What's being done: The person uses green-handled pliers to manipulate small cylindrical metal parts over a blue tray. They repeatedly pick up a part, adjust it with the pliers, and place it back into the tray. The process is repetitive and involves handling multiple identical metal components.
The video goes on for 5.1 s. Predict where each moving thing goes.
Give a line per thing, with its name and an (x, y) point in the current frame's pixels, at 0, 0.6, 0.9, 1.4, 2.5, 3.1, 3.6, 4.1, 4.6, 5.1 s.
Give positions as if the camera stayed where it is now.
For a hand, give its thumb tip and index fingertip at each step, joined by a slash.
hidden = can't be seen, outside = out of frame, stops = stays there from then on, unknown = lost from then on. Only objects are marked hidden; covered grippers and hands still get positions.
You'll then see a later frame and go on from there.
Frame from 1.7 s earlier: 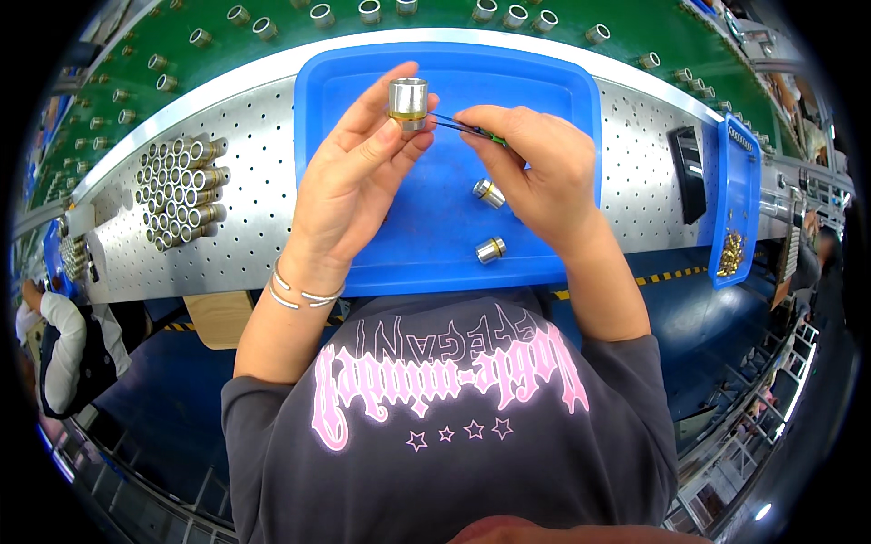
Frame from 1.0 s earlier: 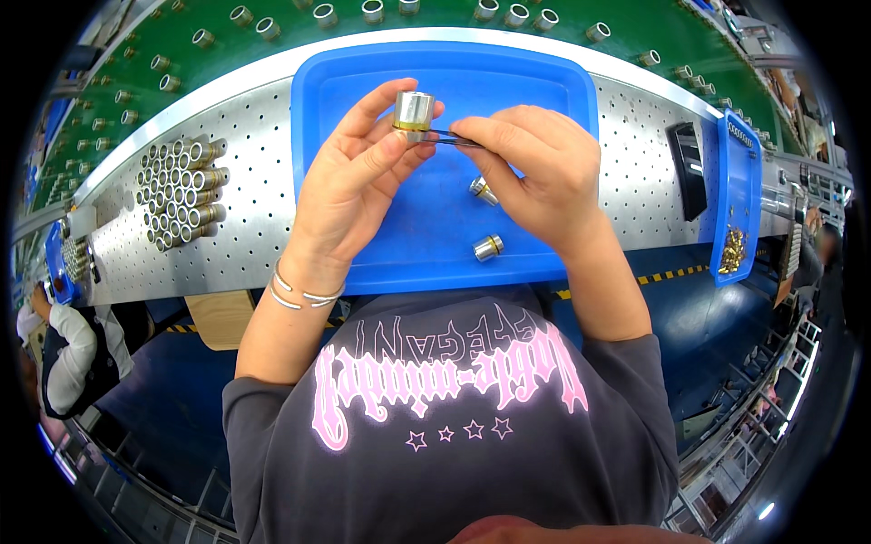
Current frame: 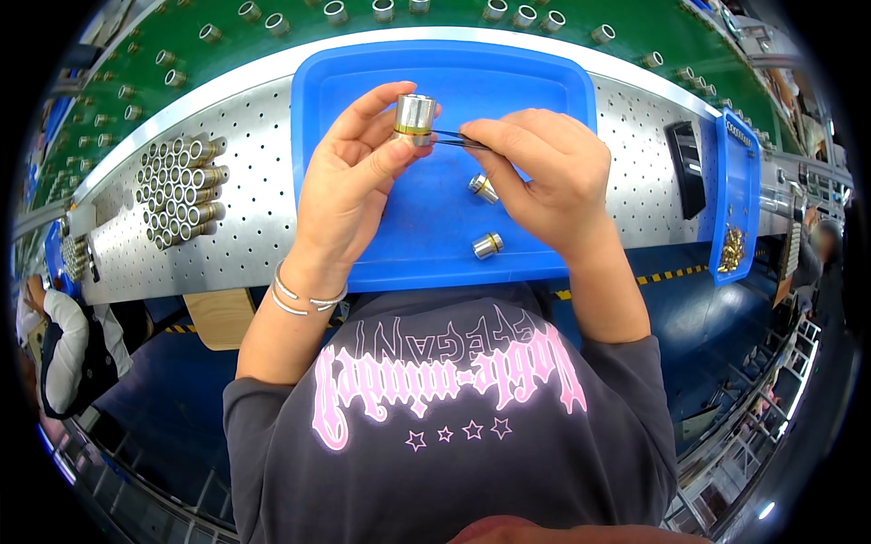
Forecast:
green-handled snips: (465, 141) (456, 149) (456, 150) (519, 121) (480, 129) (480, 133) (495, 120) (494, 127) (529, 38) (592, 2)
metal fitting with yellow ring: (415, 118) (410, 124) (411, 125) (420, 121) (399, 108) (408, 116) (424, 129) (434, 141) (486, 37) (548, 14)
metal fitting with yellow ring: hidden hidden hidden hidden hidden hidden hidden (577, 4) (577, 4) (558, 33)
left hand: (412, 140)/(411, 87) (421, 154)/(399, 92) (421, 151)/(401, 93) (412, 138)/(417, 92) (407, 127)/(393, 82) (422, 140)/(401, 86) (434, 157)/(419, 100) (431, 151)/(437, 111) (415, 133)/(423, 102) (400, 136)/(410, 133)
right hand: (475, 145)/(480, 135) (472, 155)/(475, 146) (468, 155)/(471, 146) (473, 140)/(480, 119) (454, 135)/(464, 108) (455, 138)/(464, 127) (453, 134)/(460, 119) (461, 143)/(452, 130) (503, 41)/(502, 32) (582, 3)/outside

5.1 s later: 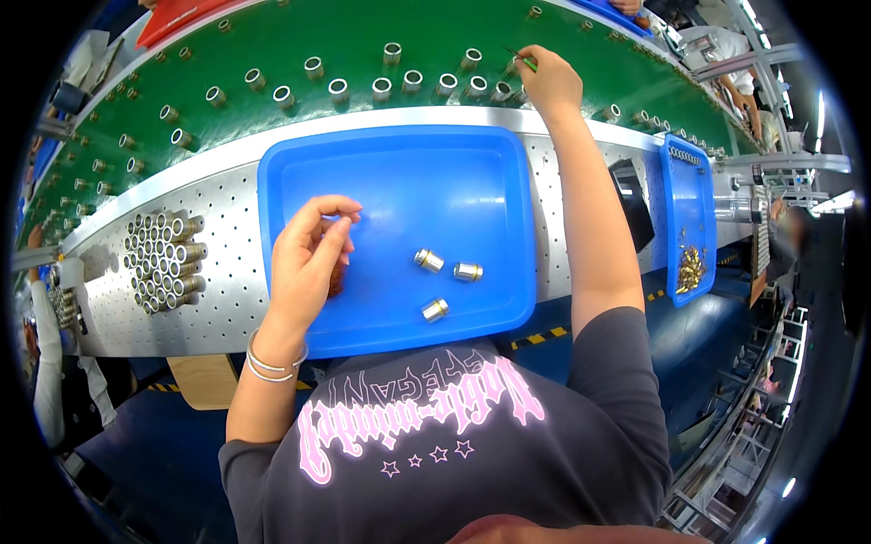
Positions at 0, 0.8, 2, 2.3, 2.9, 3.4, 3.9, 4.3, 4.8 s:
green-handled snips: (524, 60) (439, 189) (521, 212) (498, 219) (447, 211) (479, 208) (472, 150) (542, 170) (522, 180)
metal fitting with yellow ring: (469, 119) (408, 228) (443, 243) (437, 244) (410, 258) (392, 239) (418, 255) (379, 235) (381, 238)
left hand: (348, 223)/(356, 219) (405, 241)/(386, 191) (413, 240)/(403, 196) (424, 251)/(398, 193) (405, 259)/(387, 198) (381, 239)/(379, 198) (411, 260)/(400, 206) (375, 235)/(367, 194) (380, 239)/(371, 197)
right hand: (514, 63)/(517, 58) (416, 202)/(406, 193) (485, 225)/(484, 222) (460, 232)/(461, 213) (424, 219)/(424, 211) (442, 219)/(439, 220) (440, 151)/(424, 162) (504, 163)/(482, 174) (471, 183)/(448, 191)

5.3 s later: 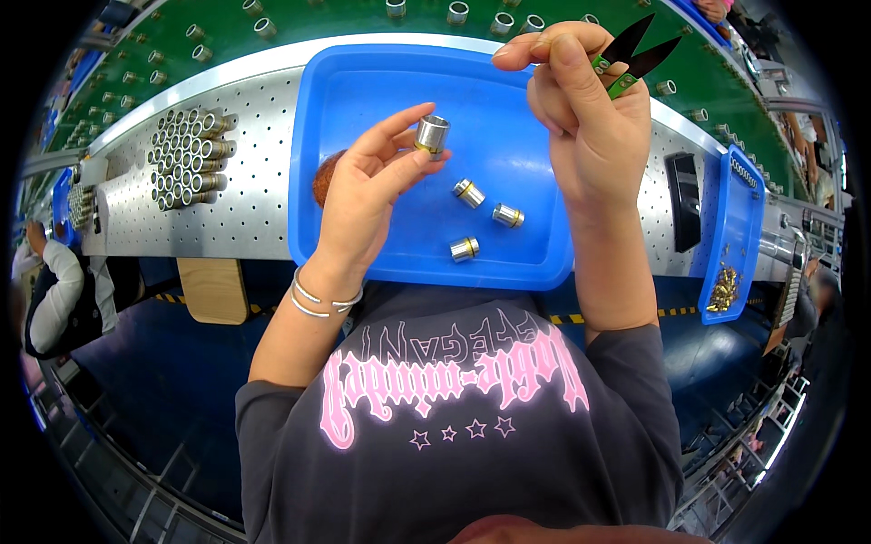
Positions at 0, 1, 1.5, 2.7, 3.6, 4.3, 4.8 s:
green-handled snips: (616, 73) (483, 136) (484, 141) (484, 138) (526, 121) (486, 143) (498, 138)
metal fitting with yellow ring: (431, 135) (412, 117) (420, 126) stops
left hand: (428, 152)/(430, 110) (407, 133)/(401, 96) (421, 143)/(408, 102) (417, 140)/(419, 103) (427, 144)/(429, 102) (433, 150)/(418, 100) (435, 149)/(419, 107)
right hand: (571, 45)/(538, 48) (455, 148)/(464, 121) (457, 150)/(465, 136) (461, 139)/(460, 122) (492, 129)/(502, 101) (460, 150)/(463, 129) (467, 146)/(473, 126)

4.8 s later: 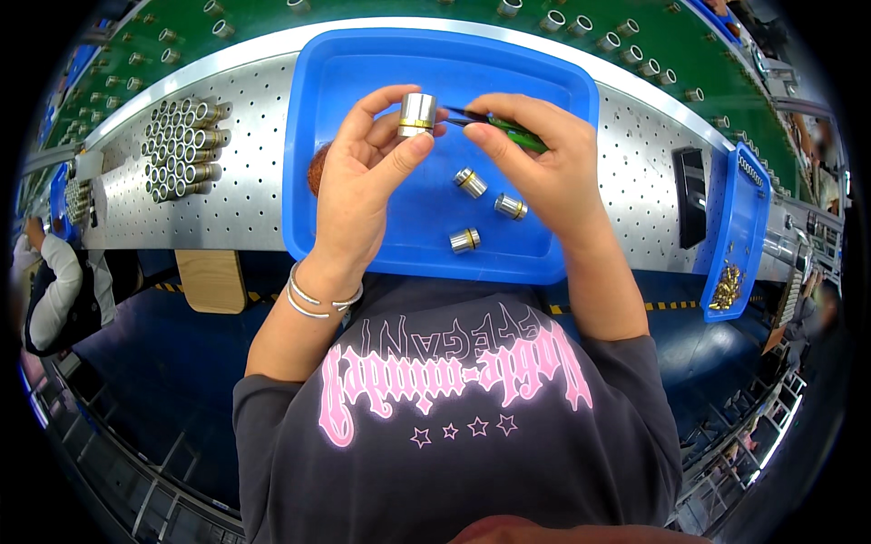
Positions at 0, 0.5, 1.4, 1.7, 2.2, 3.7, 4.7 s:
green-handled snips: (501, 126) (555, 91) (578, 33) (537, 104) (532, 111) (535, 96) (613, 103)
metal fitting with yellow ring: (416, 114) outside outside stops
metal fitting with yellow ring: (627, 27) (627, 27) (534, 28) (464, 100) (437, 106) (469, 136) (442, 112)
left hand: (433, 138)/(417, 93) outside (450, 92)/(463, 66) (455, 127)/(457, 82) (429, 129)/(426, 81) (460, 162)/(457, 104) (439, 132)/(438, 89)
right hand: (467, 134)/(474, 113) (527, 84)/(528, 74) (555, 41)/(551, 32) (492, 113)/(484, 88) (481, 125)/(483, 120) (495, 98)/(490, 106) (560, 90)/(537, 93)

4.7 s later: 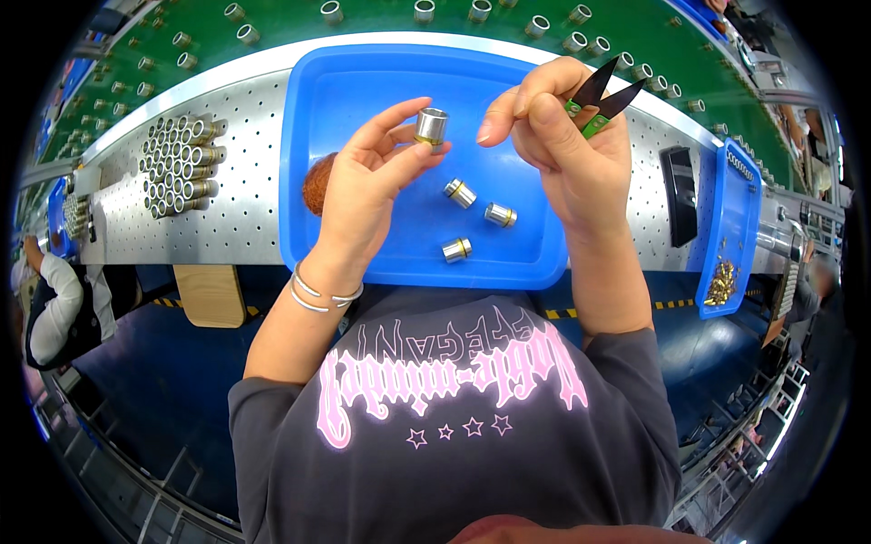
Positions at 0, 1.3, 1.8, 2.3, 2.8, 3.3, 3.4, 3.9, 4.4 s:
green-handled snips: (592, 112) (485, 140) (479, 133) (492, 134) (487, 137) (518, 119) (519, 121) (488, 141) (492, 143)
right hand: (541, 102)/(520, 105) (463, 143)/(464, 130) (451, 150)/(459, 131) (468, 136)/(472, 123) (471, 144)/(473, 119) (491, 121)/(496, 95) (488, 123)/(492, 93) (459, 149)/(467, 131) (466, 146)/(468, 133)

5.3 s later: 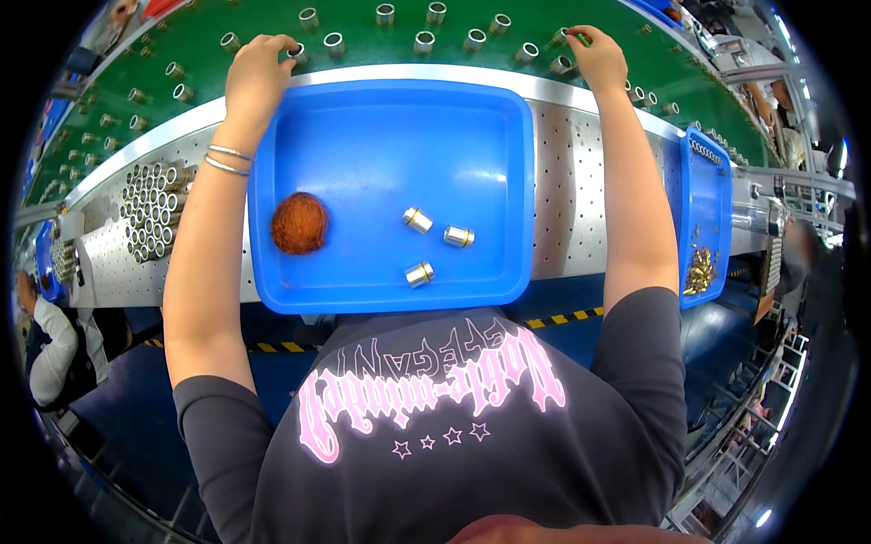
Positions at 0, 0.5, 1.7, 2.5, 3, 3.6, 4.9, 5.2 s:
green-handled snips: (516, 76) (544, 45) (457, 177) (458, 156) (469, 126) (565, 106) (434, 172) (437, 175)
metal fitting with yellow ring: (561, 37) (505, 41) (349, 164) (388, 191) (386, 190) (378, 181) (363, 172) (370, 175)
left hand: (290, 56)/(289, 47) (371, 122)/(374, 104) (359, 169)/(361, 132) (398, 202)/(380, 140) (397, 198)/(392, 148) (380, 186)/(382, 145) (372, 178)/(366, 139) (378, 183)/(369, 141)
right hand: (572, 35)/(575, 31) (518, 41)/(520, 36) (423, 189)/(429, 185) (425, 160)/(427, 159) (440, 136)/(430, 153) (548, 95)/(518, 105) (413, 180)/(417, 161) (415, 182)/(416, 165)

